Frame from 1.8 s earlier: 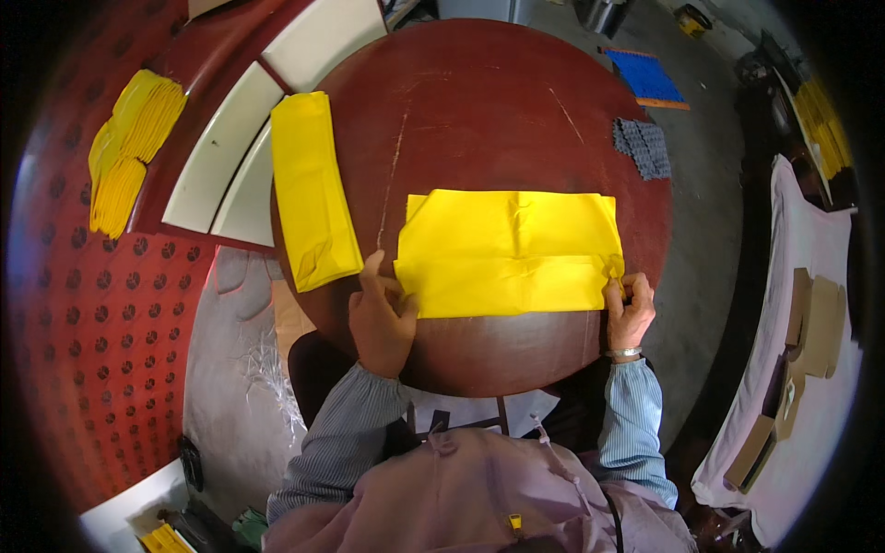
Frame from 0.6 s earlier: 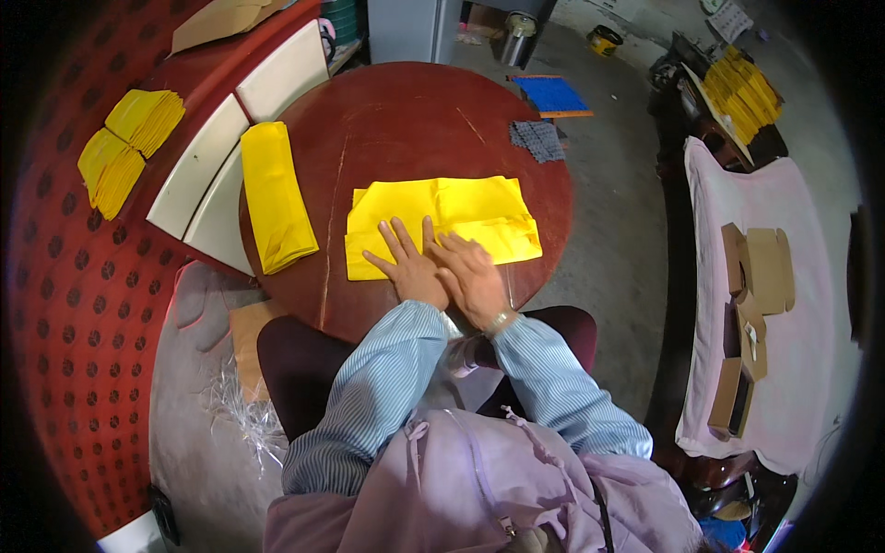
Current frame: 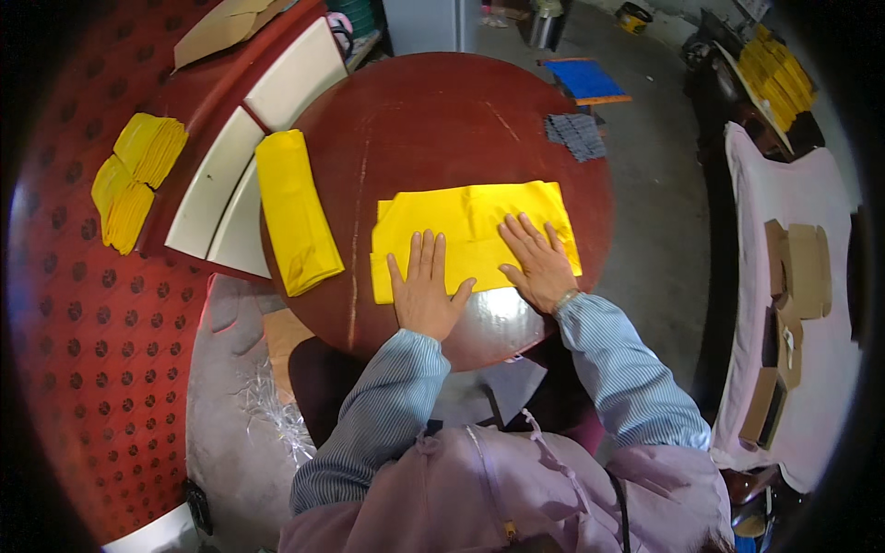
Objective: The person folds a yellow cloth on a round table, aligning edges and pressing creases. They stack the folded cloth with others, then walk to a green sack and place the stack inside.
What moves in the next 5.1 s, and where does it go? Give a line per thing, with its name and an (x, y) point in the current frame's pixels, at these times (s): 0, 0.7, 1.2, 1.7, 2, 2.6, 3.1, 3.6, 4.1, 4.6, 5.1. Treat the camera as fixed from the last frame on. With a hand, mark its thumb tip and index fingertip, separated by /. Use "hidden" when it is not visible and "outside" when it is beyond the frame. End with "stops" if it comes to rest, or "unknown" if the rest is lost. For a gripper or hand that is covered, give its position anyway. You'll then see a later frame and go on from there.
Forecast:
yellow cloth sheet: (474, 257) (472, 253) (476, 240) (463, 259) (462, 264) (461, 252) (458, 251) (458, 259) (463, 249) (464, 243) (463, 229)
yellow cloth sheet: (473, 224) (472, 221) (489, 217) (494, 275) (476, 285) (466, 283) (466, 281) (464, 290) (465, 263) (464, 243) (463, 229)
left hand: (470, 282)/(440, 236) (462, 278)/(426, 230) (466, 225)/(445, 181) (457, 308)/(475, 257) (423, 292)/(465, 260) (470, 341)/(471, 272) (484, 333)/(483, 278) (377, 313)/(389, 288) (400, 316)/(396, 286) (371, 282)/(370, 269) (381, 280)/(367, 251)
right hand: (501, 269)/(503, 228) (510, 268)/(515, 224) (468, 305)/(512, 267) (527, 213)/(540, 205) (530, 227)/(542, 214) (539, 306)/(550, 244) (549, 274)/(547, 262) (553, 247)/(546, 238) (554, 233)/(548, 222) (550, 213)/(545, 203) (550, 194)/(543, 185)

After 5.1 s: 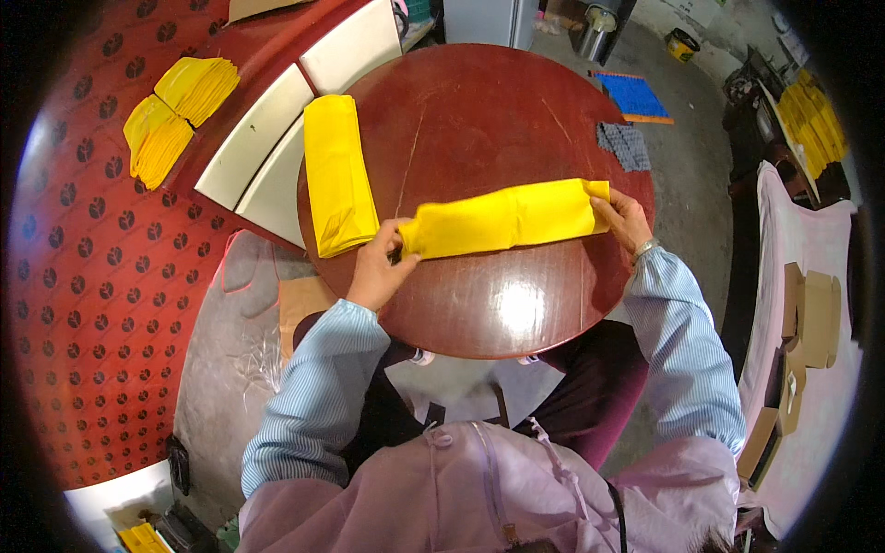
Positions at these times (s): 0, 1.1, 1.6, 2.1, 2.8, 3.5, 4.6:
yellow cloth sheet: (506, 218) (510, 220) (505, 241) (504, 242) (502, 242) (497, 238) (491, 243)
yellow cloth sheet: (506, 218) (509, 229) (510, 278) (508, 275) (506, 285) (498, 246) (496, 235)
left hand: (416, 256)/(407, 225) (403, 260)/(410, 241) (426, 312)/(438, 283) (424, 291)/(430, 277) (425, 315)/(440, 300) (424, 318)/(435, 308) (438, 255)/(430, 262)
right hand: (593, 198)/(587, 188) (609, 228)/(601, 217) (605, 278)/(593, 262) (596, 288)/(581, 267) (516, 283)/(511, 267) (490, 222)/(490, 187) (485, 333)/(477, 303)

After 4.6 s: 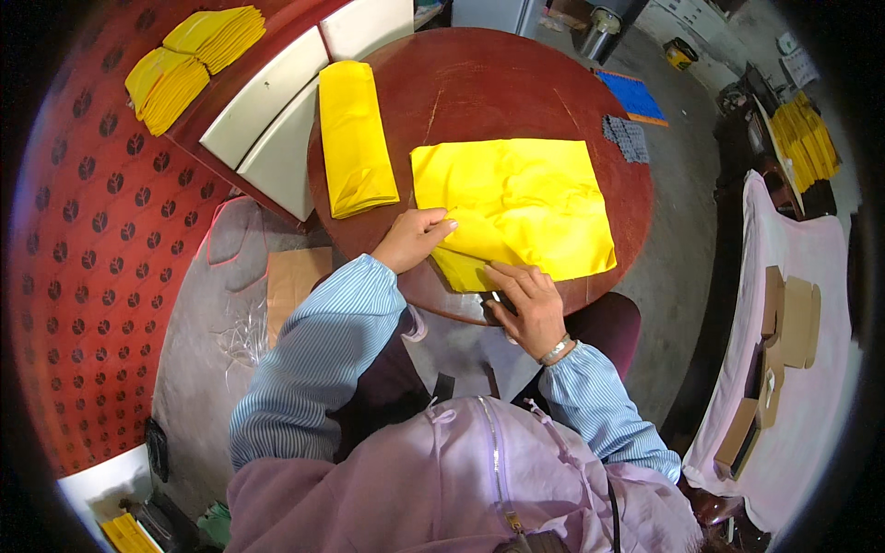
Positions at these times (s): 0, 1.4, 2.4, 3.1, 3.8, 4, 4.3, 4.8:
yellow cloth sheet: (506, 214) (527, 116) (525, 146) (516, 226) (474, 258) (486, 271) (523, 237) (515, 237)
yellow cloth sheet: (512, 207) (535, 195) (649, 244) (723, 175) (549, 204) (540, 208) (527, 221) (516, 232)
left hand: (452, 224)/(441, 231) (442, 93)/(444, 84) (434, 149)/(441, 136) (436, 289)/(451, 285) (458, 289)/(461, 256) (432, 202)/(459, 212) (442, 223)/(438, 208) (432, 240)/(428, 216)
right hand: (497, 302)/(493, 271) (524, 257)/(526, 236) (706, 266)/(697, 251) (756, 141)/(755, 116) (516, 248)/(516, 221) (503, 264)/(503, 234) (545, 269)/(553, 244) (595, 222)/(602, 217)

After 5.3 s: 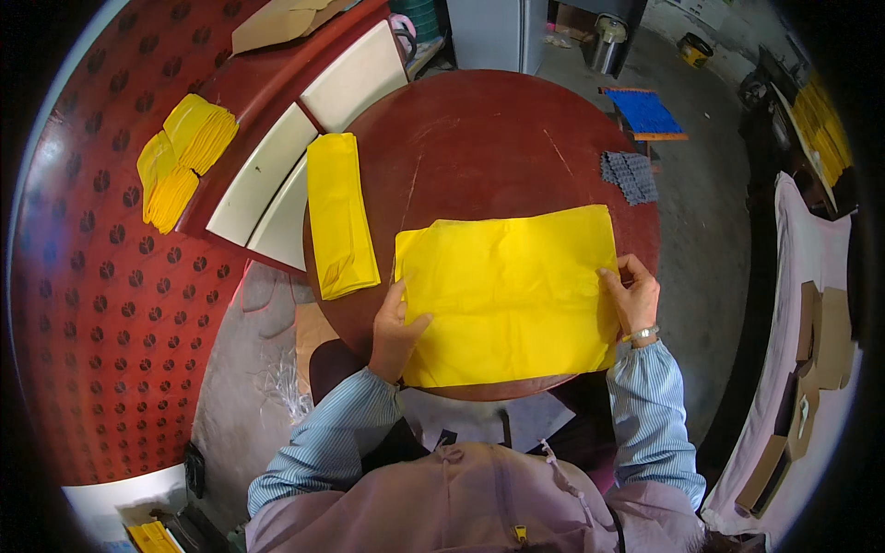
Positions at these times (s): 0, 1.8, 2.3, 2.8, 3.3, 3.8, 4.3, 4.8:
left hand: (429, 313)/(412, 274) (412, 320)/(389, 282) (427, 352)/(402, 288) (434, 348)/(429, 299) (530, 388)/(541, 345) (525, 390)/(536, 346) (558, 362)/(567, 321) (452, 352)/(474, 321)
right hand: (604, 272)/(611, 269) (579, 327)/(590, 281) (590, 326)/(596, 284) (589, 325)/(594, 286) (595, 318)/(596, 292) (605, 363)/(597, 328) (581, 368)/(565, 344) (584, 368)/(572, 337)

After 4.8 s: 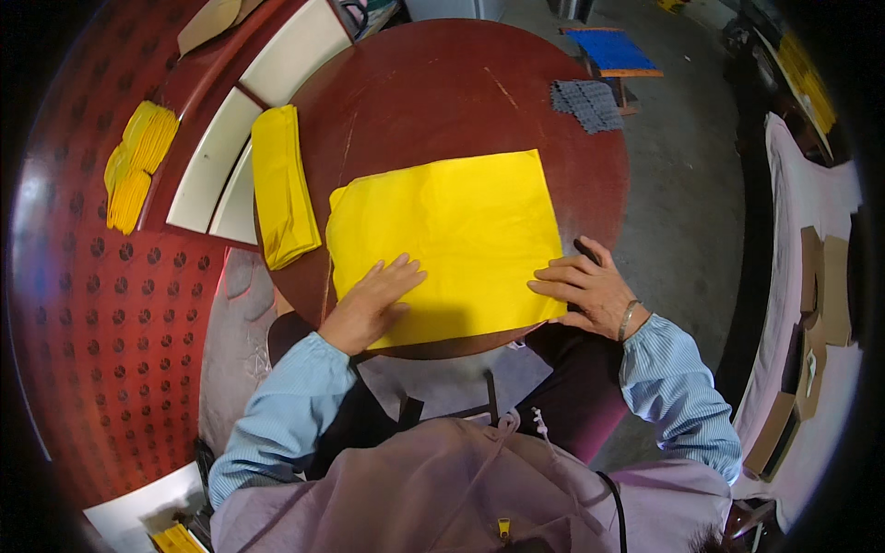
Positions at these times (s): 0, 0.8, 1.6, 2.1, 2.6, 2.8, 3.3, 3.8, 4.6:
yellow cloth sheet: (445, 246) (446, 247) (445, 247) (443, 221) (441, 207) (439, 211) (442, 212) stops
left hand: (405, 309)/(423, 274) (384, 318)/(396, 292) (356, 319)/(384, 295) (372, 303)/(363, 272) (365, 287)/(341, 256) (365, 286)/(333, 253) (365, 285)/(329, 256) (357, 286)/(326, 257) (359, 281)/(324, 252)
right hand: (553, 318)/(535, 284) (550, 304)/(543, 271) (568, 274)/(557, 265) (571, 254)/(572, 245) (566, 245)/(571, 239) (565, 242)/(573, 242) (558, 242)/(570, 247) (557, 244)/(569, 248) (567, 258)/(577, 257)

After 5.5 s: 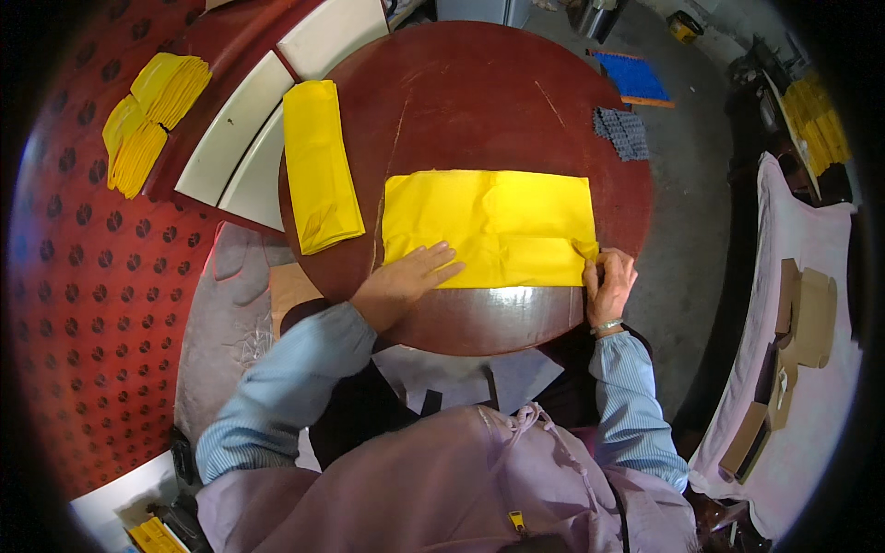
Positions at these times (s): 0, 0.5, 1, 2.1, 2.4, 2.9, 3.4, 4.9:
yellow cloth sheet: (489, 252) (491, 243) (487, 244) (500, 234) (501, 251) (482, 271) (467, 287) (475, 266)
yellow cloth sheet: (489, 213) (490, 207) (491, 208) (513, 209) (523, 245) (493, 294) (471, 323) (476, 299)
left hand: (428, 281)/(454, 260) (503, 266)/(475, 220) (474, 269)/(429, 222) (473, 241)/(459, 189) (493, 202)/(476, 171) (508, 295)/(541, 245) (526, 297)/(552, 260) (371, 331)/(396, 288)
right hand: (589, 264)/(597, 258) (590, 260)/(599, 252) (537, 264)/(565, 225) (529, 306)/(573, 264) (479, 362)/(496, 336) (576, 221)/(580, 214) (563, 296)/(564, 301) (573, 290)/(564, 273)

